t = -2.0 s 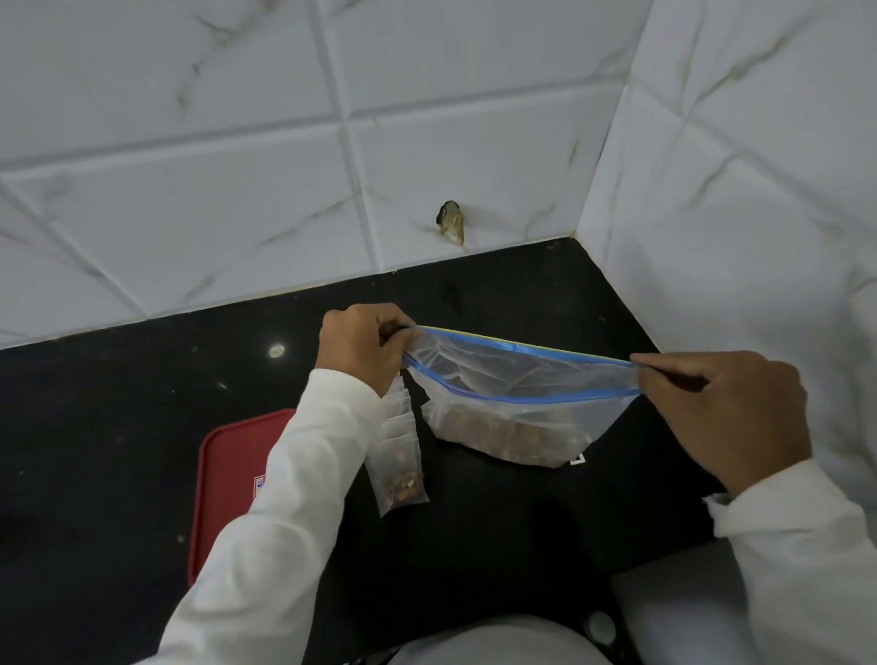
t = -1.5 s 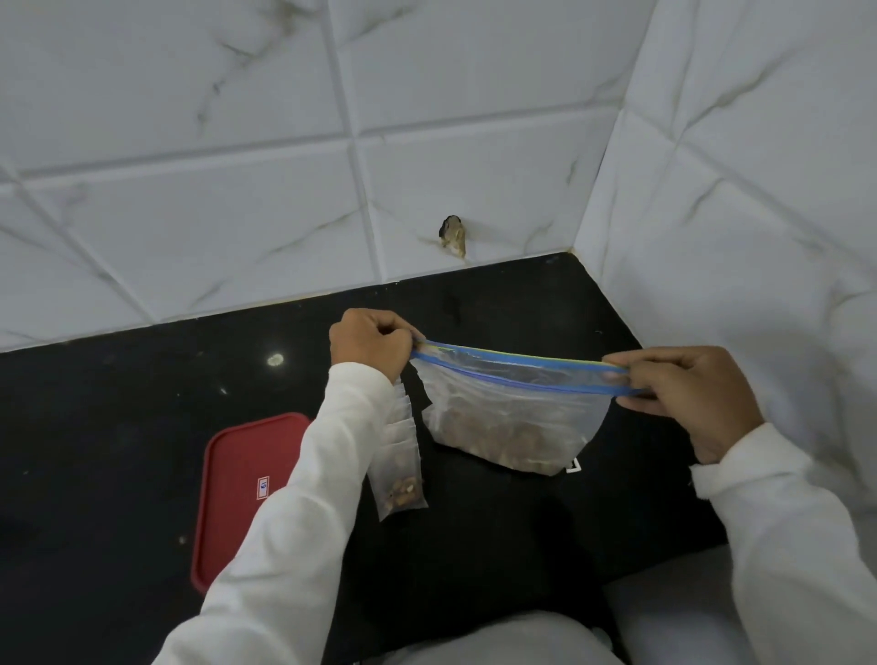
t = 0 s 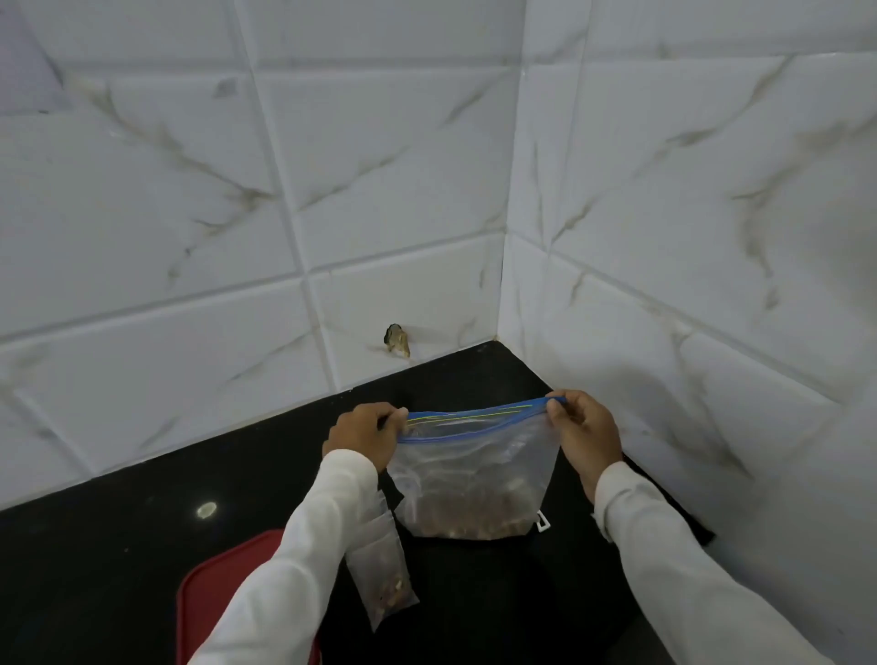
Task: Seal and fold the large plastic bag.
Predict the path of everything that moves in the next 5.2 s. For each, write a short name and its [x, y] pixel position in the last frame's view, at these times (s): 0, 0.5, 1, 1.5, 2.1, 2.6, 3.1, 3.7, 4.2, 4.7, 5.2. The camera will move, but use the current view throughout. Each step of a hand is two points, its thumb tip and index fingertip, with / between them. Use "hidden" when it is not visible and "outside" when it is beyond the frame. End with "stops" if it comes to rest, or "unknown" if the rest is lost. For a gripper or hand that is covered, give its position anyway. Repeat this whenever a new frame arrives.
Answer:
large zip bag with blue seal: [474, 473] [480, 472] [481, 474] [483, 475] [487, 478] [494, 483] [490, 475] [475, 469] [466, 472] stops
left hand: [404, 410]/[406, 425] [470, 419]/[465, 412] [482, 415]/[481, 414] [499, 403]/[498, 397] [507, 402]/[508, 399] [514, 398]/[515, 394] [499, 409]/[499, 403] [459, 410]/[457, 405] [424, 420]/[412, 418] [395, 424]/[388, 427] [385, 423]/[382, 436]
right hand: [552, 404]/[545, 399] [535, 398]/[535, 392] [532, 401]/[529, 399] [520, 391]/[519, 387] [524, 398]/[518, 397] [526, 390]/[520, 403] [538, 393]/[529, 403] [526, 393]/[517, 407] [533, 396]/[524, 411] [543, 400]/[533, 411] [537, 402]/[558, 397]

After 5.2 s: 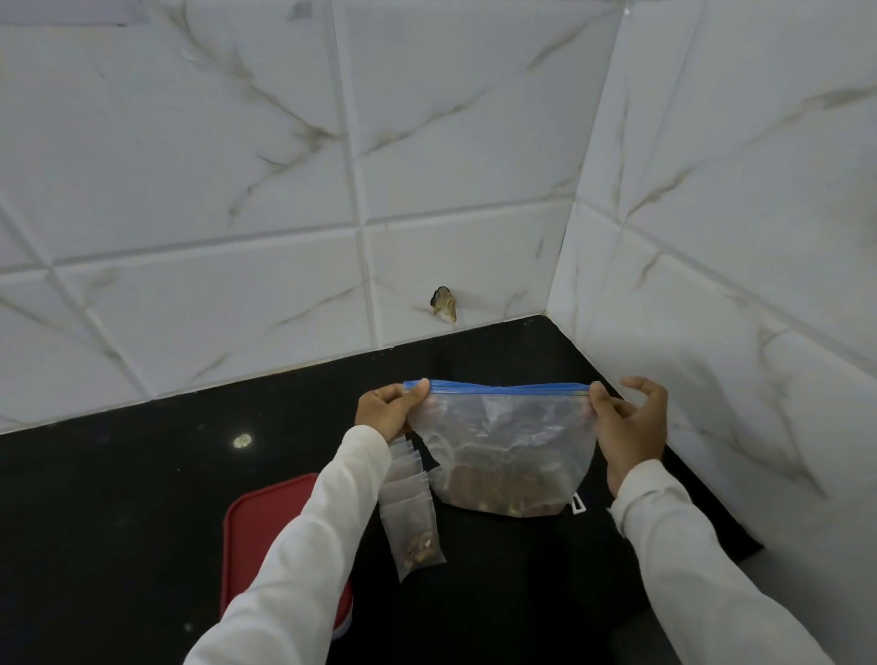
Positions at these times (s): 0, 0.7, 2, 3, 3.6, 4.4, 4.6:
large zip bag with blue seal: [504, 450] [505, 454] [507, 470] [507, 487] [512, 496] [517, 499] [514, 505]
left hand: [432, 386]/[426, 399] [442, 407]/[437, 400] [513, 424]/[494, 437] [490, 475]/[487, 463] [472, 545]/[486, 518] [494, 534]/[498, 498] [492, 549]/[496, 502]
right hand: [596, 385]/[620, 382] [572, 415]/[579, 395] [522, 442]/[530, 425] [522, 494]/[511, 460] [538, 509]/[527, 506] [525, 514]/[520, 501] [541, 548]/[521, 509]

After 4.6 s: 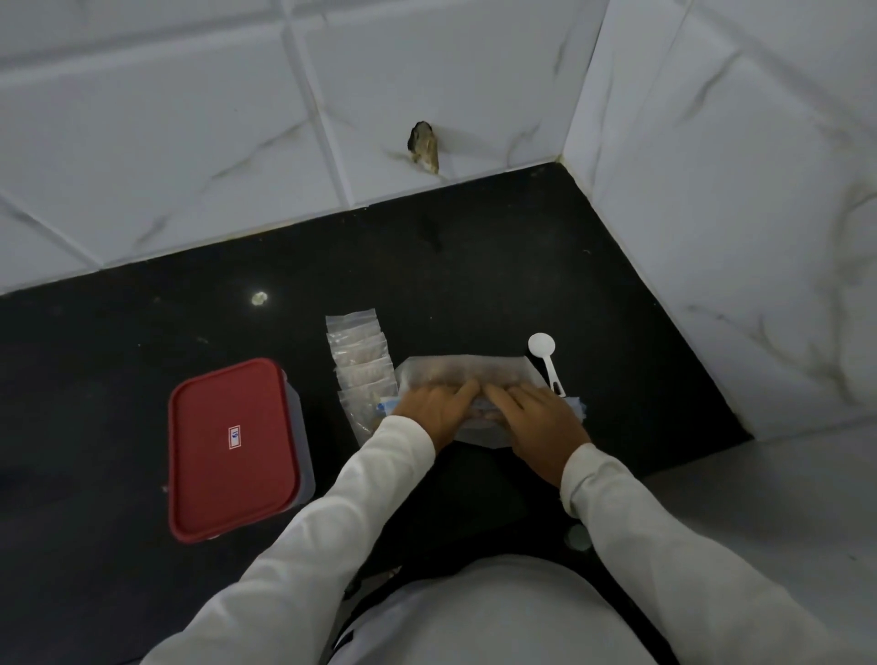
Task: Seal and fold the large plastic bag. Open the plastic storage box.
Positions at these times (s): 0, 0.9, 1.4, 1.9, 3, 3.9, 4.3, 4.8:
large zip bag with blue seal: [481, 396] [477, 401] [486, 390] [477, 386] [480, 344] [482, 373] stops
left hand: [459, 432]/[469, 387] [455, 409]/[456, 384] [476, 417]/[478, 374] [456, 410]/[452, 386] [487, 371]/[474, 329] [309, 408]/[300, 373] [164, 501]/[164, 462] [174, 519]/[183, 475]
right hand: [508, 435]/[492, 397] [508, 452]/[487, 402] [499, 397]/[484, 383] [493, 415]/[487, 401] [478, 387]/[501, 340] [352, 440]/[347, 401] [189, 521]/[202, 469] [187, 531]/[203, 478]

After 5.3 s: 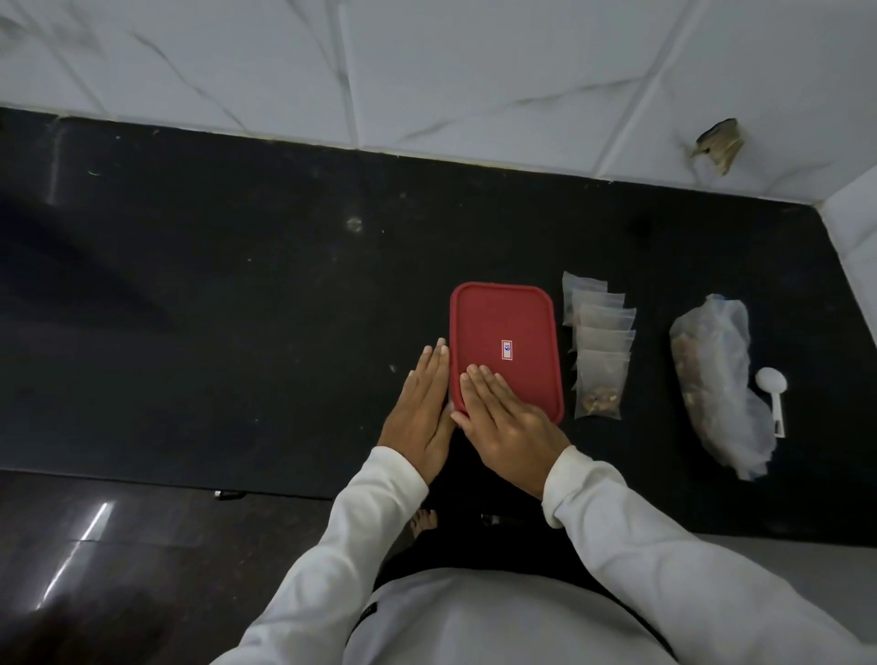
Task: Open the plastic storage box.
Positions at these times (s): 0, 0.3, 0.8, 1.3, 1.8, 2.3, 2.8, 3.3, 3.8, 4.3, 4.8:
large zip bag with blue seal: [721, 384] [721, 384] [721, 384] [721, 384] [721, 384] [721, 384] [721, 384] [721, 384] [721, 384] [721, 384] [717, 364]
red box lid: [506, 351] [507, 350] [517, 304] [595, 247] [449, 307] [372, 355] [377, 365] [387, 363] [385, 362] [376, 366] [376, 366]
left hand: [454, 395]/[444, 348] [467, 391]/[439, 338] [466, 388]/[444, 330] [478, 356]/[457, 311] [397, 320]/[383, 297] [322, 368]/[322, 344] [326, 361]/[329, 343] [341, 368]/[336, 347] [342, 365]/[333, 347] [456, 318]/[459, 290] [722, 364]/[721, 346]
right hand: [457, 408]/[472, 372] [466, 401]/[479, 368] [516, 336]/[521, 316] [684, 197]/[641, 224] [516, 327]/[511, 296] [404, 358]/[429, 314] [381, 377]/[428, 347] [385, 374]/[434, 346] [387, 376]/[434, 343] [477, 329]/[504, 284] [742, 364]/[773, 342]

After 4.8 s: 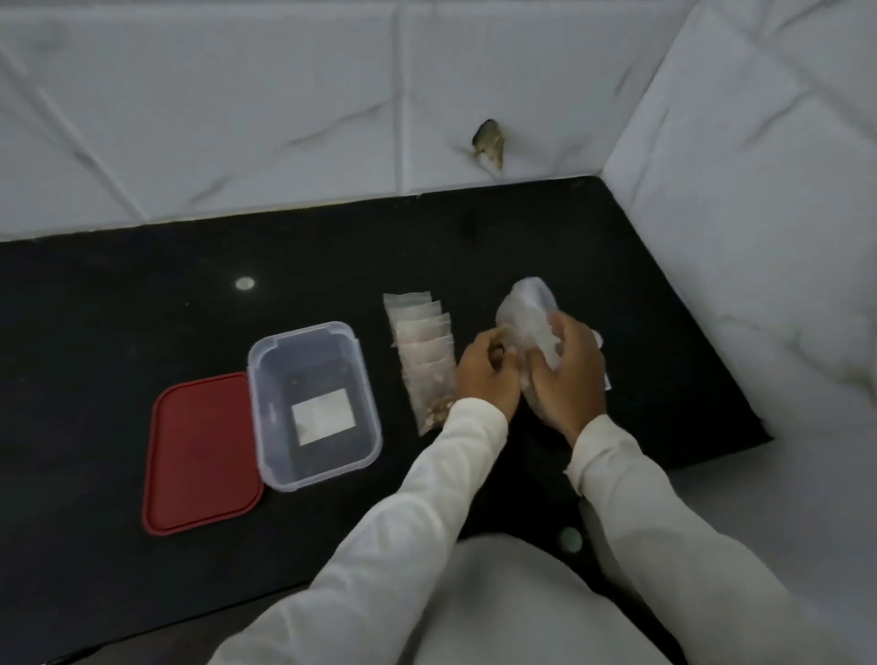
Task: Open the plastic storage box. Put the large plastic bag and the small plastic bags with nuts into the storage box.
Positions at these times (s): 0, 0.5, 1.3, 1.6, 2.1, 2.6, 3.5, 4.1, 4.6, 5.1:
large zip bag with blue seal: [530, 343] [544, 349] [552, 329] [415, 315] [304, 359] [306, 361] [317, 364] [321, 370] [323, 375] [321, 400]
left hand: [512, 349]/[511, 330] [544, 352]/[511, 337] [543, 318]/[520, 307] [404, 302]/[380, 287] [299, 370]/[276, 345] [293, 349]/[275, 317] [291, 398]/[301, 383] [310, 414]/[310, 355] [323, 428]/[314, 364] [386, 375]/[383, 355]
right hand: [526, 343]/[549, 315] [539, 360]/[553, 343] [551, 315]/[552, 305] [409, 292]/[415, 283] [302, 359]/[325, 324] [294, 368]/[320, 325] [324, 408]/[327, 387] [309, 441]/[310, 368] [303, 441]/[304, 379] [399, 383]/[391, 367]

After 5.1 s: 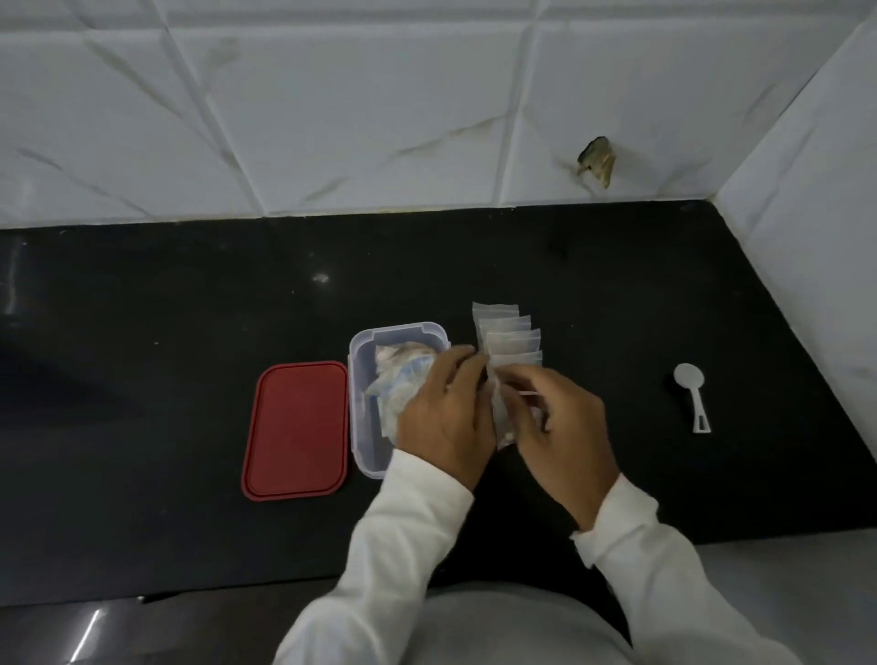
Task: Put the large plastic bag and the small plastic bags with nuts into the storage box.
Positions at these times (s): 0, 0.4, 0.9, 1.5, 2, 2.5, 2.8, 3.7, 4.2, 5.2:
bunch of small nut bags: [510, 409] [510, 409] [516, 401] [520, 412] [550, 391] [426, 385] [403, 408] [397, 402] [401, 392] [394, 420]
left hand: [489, 384]/[484, 363] [543, 406]/[508, 357] [501, 402]/[488, 386] [501, 406]/[500, 401] [538, 378]/[515, 357] [394, 367]/[396, 370] [372, 397]/[369, 403] [417, 453]/[414, 396] [436, 402]/[436, 354] [504, 357]/[486, 322]
right hand: [501, 394]/[493, 376] [549, 413]/[555, 385] [533, 408]/[533, 391] [533, 408]/[534, 403] [564, 380]/[564, 381] [436, 381]/[435, 375] [416, 404]/[426, 382] [401, 453]/[404, 419] [446, 396]/[437, 386] [525, 347]/[528, 335]

